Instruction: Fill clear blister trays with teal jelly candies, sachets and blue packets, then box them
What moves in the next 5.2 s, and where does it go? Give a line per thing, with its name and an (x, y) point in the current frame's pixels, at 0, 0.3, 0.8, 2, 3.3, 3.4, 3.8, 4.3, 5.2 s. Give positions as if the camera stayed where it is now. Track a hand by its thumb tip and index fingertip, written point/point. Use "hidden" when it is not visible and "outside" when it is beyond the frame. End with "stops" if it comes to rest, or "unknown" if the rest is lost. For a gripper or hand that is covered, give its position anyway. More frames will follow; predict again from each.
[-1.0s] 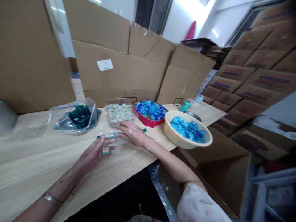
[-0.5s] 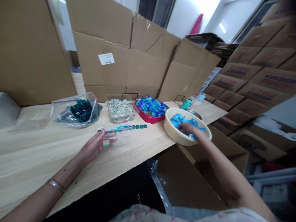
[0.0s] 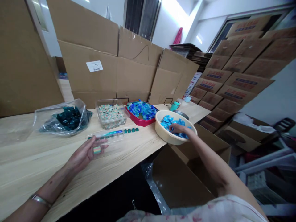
clear blister tray: (107, 144) (111, 142) (111, 142) (105, 155) (99, 168) (98, 169) (88, 177) outside outside
clear blister lid with teal jelly candies: (129, 131) (129, 131) hidden (120, 133) (82, 171) (81, 174) (62, 191) hidden hidden
blue dotted packet: hidden (160, 116) (114, 146) (110, 154) (103, 169) (101, 171) (91, 181) outside outside
slim blue-teal sachet: (112, 133) (111, 134) (103, 136) (98, 151) hidden hidden (69, 174) hidden hidden
left hand: (97, 139)/(101, 138) (96, 139)/(101, 139) (94, 137)/(101, 137) (88, 167)/(93, 161) (66, 185)/(75, 176) (63, 188)/(66, 177) (23, 213)/(40, 191) unknown
right hand: (171, 121)/(173, 127) (160, 118)/(159, 116) (113, 139)/(109, 135) (131, 147)/(134, 145) (105, 156)/(104, 149) (103, 157)/(103, 149) (90, 167)/(91, 155) outside (84, 150)/(86, 148)

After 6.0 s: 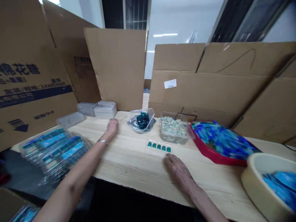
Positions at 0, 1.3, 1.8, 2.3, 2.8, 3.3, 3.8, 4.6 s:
clear blister tray: (118, 120) (167, 147) (166, 146) (166, 148) (164, 149) (165, 148) (165, 150) (165, 152)
slim blue-teal sachet: hidden hidden hidden (198, 113) (164, 139) (168, 139) (171, 143) (171, 145)
left hand: (120, 123)/(119, 122) (157, 144)/(157, 141) (155, 143)/(156, 141) (154, 141)/(157, 141) (155, 145)/(158, 143) (155, 144)/(156, 141) (158, 148)/(159, 144) (157, 147)/(159, 145)
right hand: (172, 165)/(165, 162) (208, 144)/(204, 142) (196, 127)/(195, 126) (195, 117)/(199, 110) (169, 143)/(164, 141) (232, 156)/(226, 152) outside/(287, 218) outside

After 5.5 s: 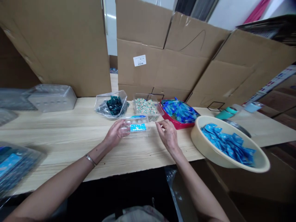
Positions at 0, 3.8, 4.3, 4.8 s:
clear blister tray: (134, 126) (138, 137) stops
slim blue-teal sachet: (138, 117) (145, 128) stops
blue dotted packet: (138, 128) (140, 140) stops
left hand: (124, 122)/(126, 120) (130, 127)/(132, 127) stops

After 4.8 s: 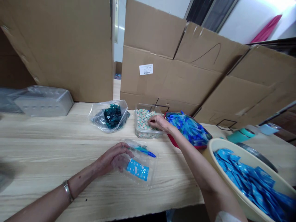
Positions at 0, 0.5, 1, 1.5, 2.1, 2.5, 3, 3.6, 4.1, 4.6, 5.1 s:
clear blister tray: (136, 163) (135, 163) (135, 163) (136, 164) (136, 164) (137, 157) (135, 159) (136, 157) stops
slim blue-teal sachet: (146, 152) (146, 152) (146, 152) (146, 152) (146, 152) (143, 146) hidden hidden (145, 145) stops
blue dotted packet: (138, 170) (137, 169) (137, 170) (138, 170) (138, 170) (140, 163) stops
small cream and green sachet: hidden hidden hidden hidden hidden (148, 120) (124, 160) stops

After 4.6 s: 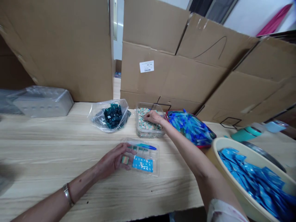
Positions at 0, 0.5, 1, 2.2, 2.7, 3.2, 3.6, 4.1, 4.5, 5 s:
clear blister tray: (139, 158) (139, 160) (139, 161) (139, 159) (139, 160) (138, 158) (137, 155) (135, 159) (133, 157) (138, 157)
slim blue-teal sachet: (147, 147) (147, 148) (147, 148) (146, 148) (147, 148) (144, 146) (138, 143) (140, 145) (142, 147) (144, 147)
small cream and green sachet: hidden hidden hidden hidden hidden (145, 114) (127, 158) (123, 162) (122, 160) (125, 162)
right hand: (146, 119)/(146, 121) (147, 118)/(147, 121) (147, 118)/(146, 119) (146, 121)/(145, 122) (146, 121)/(145, 122) (146, 115)/(146, 117) (129, 160)/(129, 159) (128, 158)/(126, 163) (127, 159)/(127, 163) (149, 122)/(146, 121)

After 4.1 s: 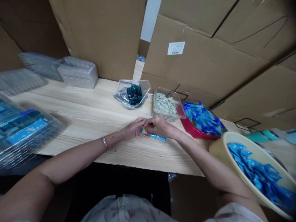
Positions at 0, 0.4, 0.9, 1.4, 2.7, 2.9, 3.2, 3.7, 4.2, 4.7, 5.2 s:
clear blister tray: (154, 130) (152, 128) (156, 129) (155, 130) (128, 146) (129, 147) (133, 147) (134, 149) (10, 141) (7, 129) (12, 132)
clear blister lid with teal jelly candies: (154, 125) (154, 125) (154, 125) (154, 125) (151, 123) (140, 136) (134, 138) (134, 140) (7, 128) (4, 122) (6, 126)
slim blue-teal sachet: (160, 120) (161, 122) (162, 123) (164, 124) (131, 135) (129, 134) (133, 134) (140, 135) hidden hidden hidden
blue dotted packet: (158, 138) (158, 136) (159, 135) (158, 135) (134, 149) (136, 148) (139, 148) (141, 152) (34, 139) (25, 129) (27, 130)
small cream and green sachet: (144, 130) (144, 130) (143, 130) (143, 128) (116, 152) (121, 152) (121, 154) (121, 157) outside outside outside
small cream and green sachet: (144, 130) (143, 129) (145, 131) (145, 129) (119, 152) (124, 151) (124, 153) (123, 157) outside hidden hidden
left hand: (147, 121)/(148, 123) (146, 120)/(150, 121) (148, 122)/(150, 121) (148, 120)/(150, 119) (115, 141)/(117, 141) (117, 140)/(122, 138) (124, 144)/(126, 141) (122, 149)/(123, 139) outside outside outside/(10, 144)
right hand: (149, 128)/(146, 131) (147, 129)/(147, 132) (168, 104)/(165, 103) (183, 139)/(179, 137) (169, 134)/(170, 123) (155, 154)/(158, 137) (139, 162)/(140, 151) (153, 143)/(150, 135) (46, 118)/(52, 107) (27, 111)/(41, 112) (28, 111)/(29, 123)

